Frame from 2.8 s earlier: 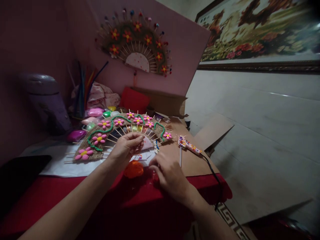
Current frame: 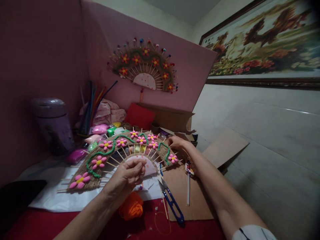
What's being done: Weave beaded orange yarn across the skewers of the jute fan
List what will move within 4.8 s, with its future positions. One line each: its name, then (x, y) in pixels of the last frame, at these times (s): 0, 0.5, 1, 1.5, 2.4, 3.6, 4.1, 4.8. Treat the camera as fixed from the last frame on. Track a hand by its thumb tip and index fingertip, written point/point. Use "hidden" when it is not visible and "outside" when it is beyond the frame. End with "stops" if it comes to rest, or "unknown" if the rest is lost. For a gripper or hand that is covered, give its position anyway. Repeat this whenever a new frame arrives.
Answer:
beaded orange yarn strand: (145, 163) (144, 162) (142, 162) (147, 164) (145, 163) (149, 171) (147, 177) (146, 164)
thin wooden skewer: hidden (174, 133) (155, 152) (151, 162) (155, 162) (152, 172) (157, 163) (151, 167)
left hand: (146, 165)/(146, 163) (145, 162)/(145, 161) (144, 162)/(143, 164) (148, 166)/(148, 163) (146, 162)/(144, 170) (152, 170)/(150, 171) (146, 182)/(150, 184) (145, 163)/(145, 166)
right hand: (168, 146)/(168, 144) (175, 139)/(175, 137) (158, 156)/(157, 160) (155, 164)/(155, 169) (159, 165)/(159, 169) (154, 172)/(147, 165) (161, 159)/(159, 165) (155, 168)/(152, 171)

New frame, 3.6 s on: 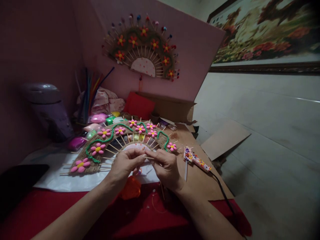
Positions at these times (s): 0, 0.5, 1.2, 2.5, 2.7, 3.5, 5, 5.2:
beaded orange yarn strand: (146, 157) (144, 163) (143, 150) (150, 151) (154, 150) (152, 152) (145, 132) (152, 133)
thin wooden skewer: (149, 158) (154, 150) (148, 153) (153, 149) (156, 148) (153, 151) (174, 140) (168, 141)
left hand: (148, 155)/(147, 158) (143, 168)/(147, 169) (142, 150)/(142, 153) (149, 154)/(151, 157) (149, 150)/(152, 155) (149, 157)/(149, 157) (130, 128)/(131, 134) (151, 135)/(153, 139)
right hand: (151, 158)/(143, 151) (158, 146)/(156, 152) (152, 155)/(149, 157) (160, 153)/(153, 151) (162, 153)/(156, 148) (159, 157)/(153, 154) (188, 142)/(183, 145) (173, 142)/(171, 147)

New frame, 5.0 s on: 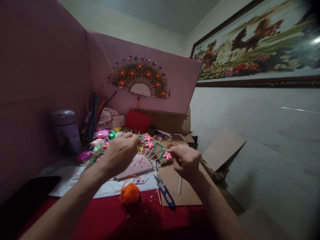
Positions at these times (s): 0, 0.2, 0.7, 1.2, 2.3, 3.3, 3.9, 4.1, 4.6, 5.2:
beaded orange yarn strand: (142, 143) (147, 144) (151, 162) (148, 167) (144, 156) (148, 161) (142, 156) (144, 154) (148, 158) (145, 160)
thin wooden skewer: (166, 149) (161, 150) (152, 160) (149, 167) (145, 155) (150, 161) (150, 161) (153, 154) (151, 156) (150, 157)
left hand: (131, 141)/(131, 146) (146, 146)/(149, 149) (151, 162)/(154, 164) (148, 164)/(150, 168) (145, 154)/(146, 155) (150, 161)/(149, 164) (135, 152)/(137, 155) (140, 152)/(142, 159) (150, 159)/(149, 160) (146, 158)/(144, 160)
right hand: (176, 150)/(173, 153) (164, 151)/(163, 155) (156, 160)/(155, 164) (154, 169)/(151, 169) (150, 156)/(149, 161) (148, 159)/(154, 167) (150, 159)/(154, 167) (153, 154)/(156, 161) (151, 157)/(152, 160) (148, 162)/(147, 167)

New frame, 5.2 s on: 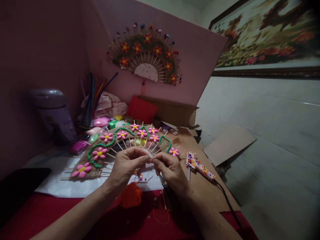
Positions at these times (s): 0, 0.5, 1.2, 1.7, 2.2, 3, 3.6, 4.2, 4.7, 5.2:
beaded orange yarn strand: (150, 158) (149, 156) (149, 157) (148, 159) (142, 155) (152, 160) (150, 160) (152, 161) (151, 159) (148, 161)
thin wooden skewer: (155, 153) (155, 153) (155, 154) hidden hidden (157, 157) (155, 159) (155, 158) (156, 158) (151, 162)
left hand: (151, 156)/(148, 158) (149, 155)/(149, 156) (144, 159)/(152, 158) (143, 159)/(148, 161) (128, 149)/(133, 151) (153, 161)/(152, 164) (151, 159)/(150, 160) (152, 161)/(152, 167) (152, 160)/(151, 161) (151, 158)/(148, 157)
right hand: (153, 160)/(152, 166) (152, 159)/(150, 164) (153, 161)/(149, 164) (153, 165)/(150, 168) (156, 167)/(150, 163) (158, 163)/(154, 162) (155, 165)/(152, 165) (155, 161)/(152, 166) (155, 164)/(152, 167) (152, 166)/(148, 170)

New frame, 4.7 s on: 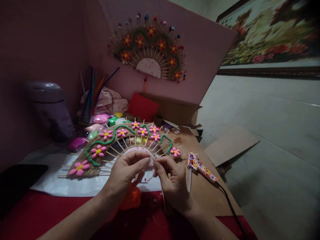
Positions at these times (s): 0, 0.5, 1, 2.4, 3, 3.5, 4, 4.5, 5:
beaded orange yarn strand: (151, 159) (148, 161) (149, 161) (150, 160) (149, 161) (149, 161) (147, 160) stops
thin wooden skewer: (157, 159) (151, 163) (151, 164) (152, 162) (151, 163) (151, 163) (148, 163) (146, 160) (146, 160)
left hand: (152, 161)/(152, 162) (152, 159)/(149, 157) (152, 160)/(149, 161) (149, 160)/(148, 156) (147, 160)/(147, 154) (148, 161)/(148, 156) (146, 159)/(145, 157) stops
right hand: (156, 165)/(153, 168) (152, 167)/(148, 171) (153, 168)/(148, 171) (151, 167)/(148, 171) (151, 166)/(147, 169) (150, 165)/(148, 175) (150, 163)/(147, 178) (148, 160)/(142, 176) (149, 161)/(142, 175)

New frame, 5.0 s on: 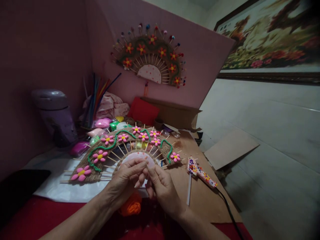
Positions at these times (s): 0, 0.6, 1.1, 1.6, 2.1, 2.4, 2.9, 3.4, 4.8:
right hand: (150, 168)/(144, 182) (149, 172)/(146, 183) (153, 173)/(148, 180) (154, 174)/(148, 175) (155, 174)/(149, 176) (155, 174)/(149, 176) (154, 174)/(148, 178) (153, 173)/(148, 180) (154, 172)/(150, 177)

